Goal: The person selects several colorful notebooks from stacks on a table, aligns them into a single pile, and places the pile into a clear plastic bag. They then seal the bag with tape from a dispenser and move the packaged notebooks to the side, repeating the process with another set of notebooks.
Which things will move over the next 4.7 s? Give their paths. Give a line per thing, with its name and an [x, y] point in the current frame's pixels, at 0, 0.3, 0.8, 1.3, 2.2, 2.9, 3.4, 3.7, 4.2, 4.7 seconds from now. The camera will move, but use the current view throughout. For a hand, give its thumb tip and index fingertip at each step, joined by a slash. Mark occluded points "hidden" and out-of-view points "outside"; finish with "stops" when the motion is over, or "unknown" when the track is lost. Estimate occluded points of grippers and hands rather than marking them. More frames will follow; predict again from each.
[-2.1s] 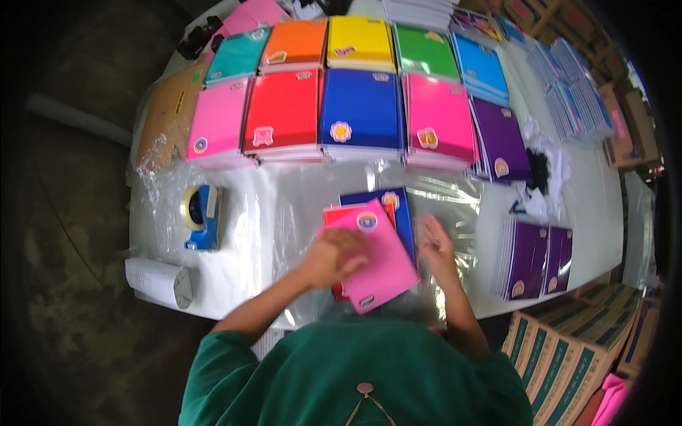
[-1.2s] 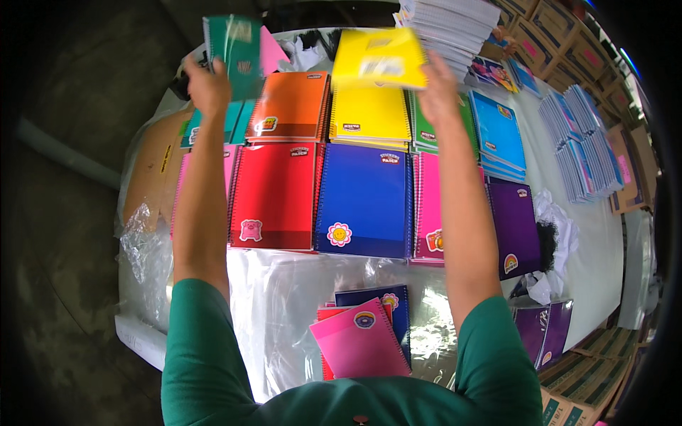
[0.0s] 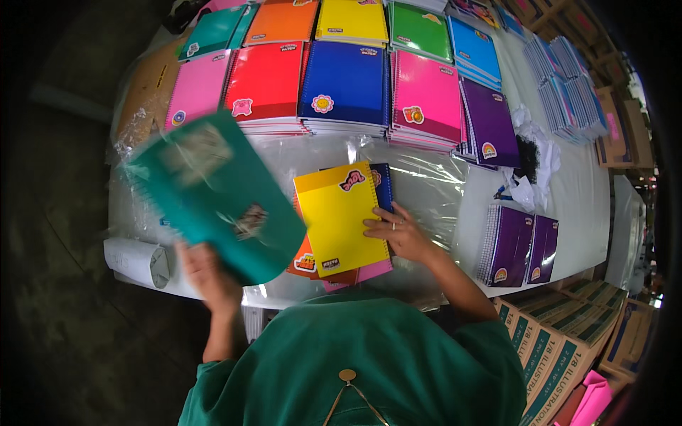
stack of assorted spiral notebooks: [346, 224] [346, 224] [342, 228] [349, 226] [351, 233] [361, 282] [376, 298] [372, 271] [349, 217] [345, 224]
teal notebook: [216, 199] [332, 220] [335, 227] [309, 211] hidden hidden hidden hidden hidden hidden
yellow notebook: [341, 218] [368, 226] [378, 220] [350, 187] [361, 171] hidden hidden hidden hidden hidden
orange notebook: [304, 256] [305, 240] [307, 214] [310, 186] [312, 185] hidden hidden hidden hidden hidden
green notebook: [420, 30] [420, 30] [411, 15] [350, 237] [389, 252] hidden hidden hidden hidden hidden
light blue notebook: [474, 49] [474, 49] [474, 49] [470, 43] [343, 234] hidden hidden hidden [348, 218] [346, 225]
left hand: [205, 245]/[197, 228] [313, 252]/[289, 241] [314, 255]/[291, 228] [331, 234]/[295, 200] [327, 247]/[297, 216] [338, 310]/[309, 239] [359, 324]/[330, 266] [349, 291]/[343, 262] [326, 217]/[311, 222] [303, 216]/[292, 195]
right hand: [388, 235]/[370, 234] [412, 118]/[395, 103] [427, 29]/[423, 21] [479, 61]/[477, 52] [369, 229]/[368, 210] [379, 306]/[396, 240] [395, 333]/[418, 250] [375, 298]/[393, 252] [366, 223]/[379, 240] [383, 221]/[385, 199]

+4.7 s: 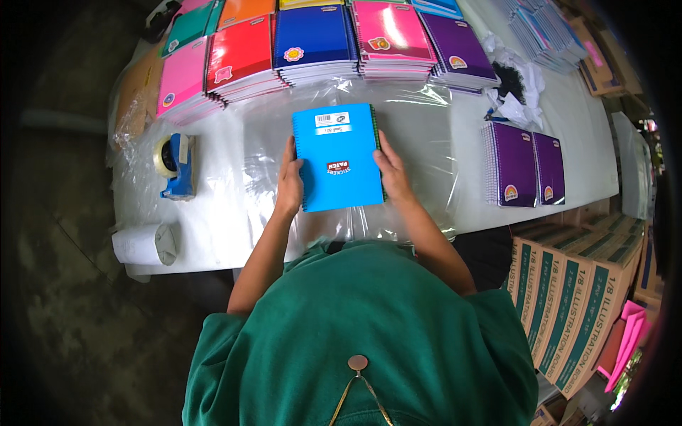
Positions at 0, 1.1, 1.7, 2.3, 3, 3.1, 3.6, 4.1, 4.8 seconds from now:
left hand: [296, 156]/[284, 143] [263, 162]/[263, 172] [247, 158]/[244, 158] [268, 172]/[273, 171] [255, 170]/[266, 168] [251, 157]/[266, 159] [250, 149]/[248, 145] [318, 163]/[310, 181] [305, 106]/[299, 85]
right hand: [376, 152]/[376, 135] [447, 156]/[451, 159] [440, 150]/[442, 156] [432, 170]/[428, 167] [437, 181]/[442, 168] [436, 180]/[440, 167] [447, 153]/[439, 151] [397, 156]/[408, 162] [340, 178]/[352, 178]

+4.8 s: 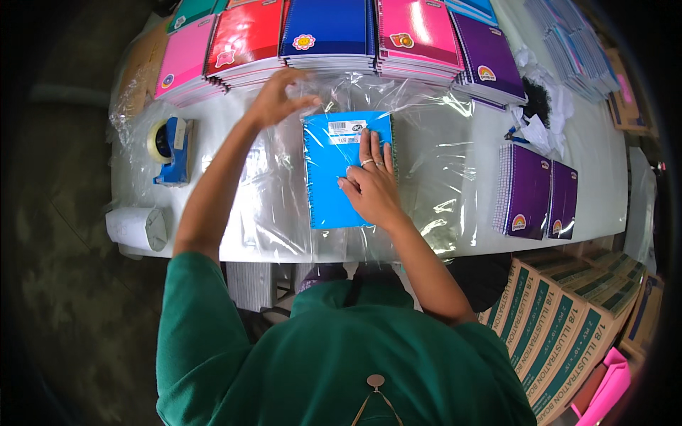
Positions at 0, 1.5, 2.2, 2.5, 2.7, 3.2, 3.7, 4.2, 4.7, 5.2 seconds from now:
light blue notebook: [348, 169] [351, 169] [357, 166] [354, 168] [353, 168] [352, 171] [357, 169] [339, 219] [335, 217] hidden
blue tape dispenser: [170, 150] [170, 150] [177, 152] [191, 169] stops
left hand: [314, 99]/[310, 75] [348, 162]/[344, 129] [199, 163]/[177, 171] [190, 174]/[197, 179] [182, 184]/[192, 184] [340, 144]/[328, 154] [321, 153]/[310, 134] [227, 162]/[245, 127] [210, 197]/[191, 144] [356, 203]/[355, 174]
right hand: [342, 183]/[355, 184] [341, 180]/[350, 181] [358, 182]/[349, 172] [353, 177]/[348, 137] [353, 176]/[348, 137] [351, 183]/[343, 131] [389, 151]/[411, 128] [361, 199]/[405, 129] [364, 171]/[413, 131] [381, 160]/[417, 129]

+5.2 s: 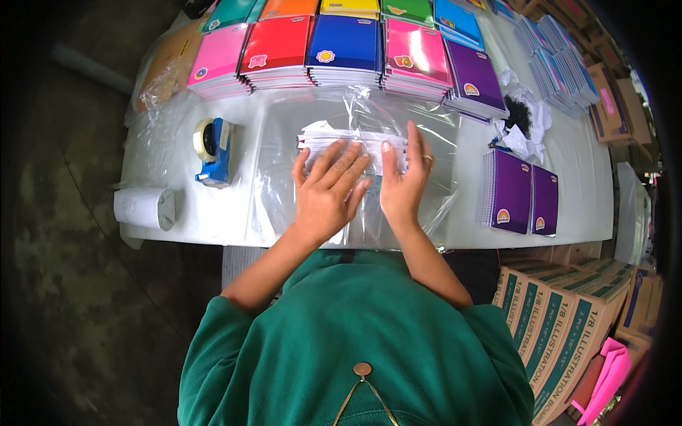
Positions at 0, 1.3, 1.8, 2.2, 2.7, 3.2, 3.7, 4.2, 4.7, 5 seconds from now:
stack of assorted spiral notebooks: [352, 154] [354, 153] [356, 154] [353, 154] [344, 159] [348, 163] [333, 172] [355, 152] [349, 145] [351, 141]
light blue notebook: hidden [342, 178] [338, 183] [343, 183] [339, 187] [336, 193] [331, 204] [348, 177] [343, 172] [337, 171]
clear plastic wrapping sheet: [352, 154] [354, 155] [355, 158] [352, 157] [344, 161] [348, 163] [333, 177] [355, 150] [349, 142] [352, 135]
left hand: [364, 180]/[365, 155] [266, 179]/[257, 170] [193, 193]/[202, 192] [280, 162]/[309, 175] [325, 193]/[326, 210] [320, 181]/[303, 155] [214, 194]/[173, 128] [305, 112]/[290, 111] [311, 155]/[298, 134] [355, 167]/[348, 146]
right hand: [384, 147]/[412, 124] [363, 177]/[362, 183] [367, 174]/[367, 182] [363, 177]/[364, 183] [350, 188]/[346, 145] [384, 192]/[403, 137] [443, 161]/[443, 111] [375, 192]/[401, 116] [372, 133]/[405, 114] [376, 132]/[403, 115]

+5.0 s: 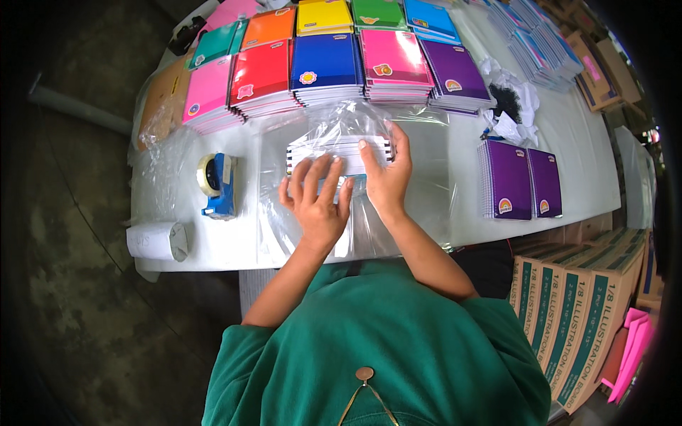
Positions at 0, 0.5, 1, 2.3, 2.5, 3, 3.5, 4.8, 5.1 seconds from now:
stack of assorted spiral notebooks: [339, 158] [339, 158] [336, 156] [341, 161] [337, 159] [326, 210] [527, 178] [557, 179] [557, 179]
clear plastic wrapping sheet: [339, 152] [339, 153] [337, 150] [340, 164] [338, 162] [325, 210] [527, 178] [557, 179] [557, 179]
wrapped notebook pack with purple cover: [506, 180] [506, 180] [506, 180] [506, 180] [506, 180] [506, 180] hidden [509, 188] [516, 190]
left hand: [348, 181]/[337, 163] [305, 159]/[280, 102] [336, 138]/[333, 129] [183, 215]/[188, 218] [331, 187]/[337, 210] [285, 208]/[306, 212] [518, 164]/[488, 151] [499, 173]/[481, 145] [488, 136]/[485, 103]
right hand: [362, 145]/[386, 124] [347, 188]/[339, 159] [344, 179]/[336, 158] [355, 178]/[359, 186] [351, 180]/[351, 181] [355, 218]/[342, 206] [529, 229]/[537, 219] [514, 207]/[531, 220] [527, 227]/[546, 238]

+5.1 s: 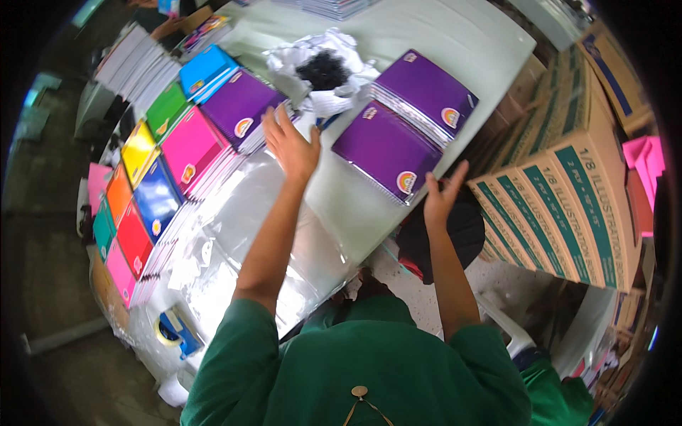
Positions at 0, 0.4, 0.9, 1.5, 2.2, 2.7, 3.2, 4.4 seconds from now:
purple notebook: [242, 108] [232, 100] [182, 166] [236, 256] [176, 267] stops
dark blue notebook: [158, 198] [158, 198] [158, 198] [158, 198] [161, 200] [241, 273] [229, 257] hidden
hot pink notebook: [194, 149] [194, 149] [194, 149] [194, 149] [194, 149] [157, 163] [236, 296] [241, 261]
red notebook: [134, 240] [134, 240] [134, 240] [134, 240] [134, 240] [134, 240] [134, 245] [224, 272]
left hand: [314, 130]/[280, 108] [245, 116]/[242, 106] [188, 209]/[187, 201] [250, 314]/[227, 307] [176, 226]/[155, 206] [270, 312]/[245, 287] [149, 263]/[140, 253] [195, 281]/[181, 274]
right hand: [429, 173]/[464, 161] [389, 189]/[404, 160] [287, 227]/[277, 211] [258, 242]/[260, 234] [181, 192]/[187, 178] [167, 156]/[164, 149] [247, 236]/[236, 232] [261, 263]/[264, 230]

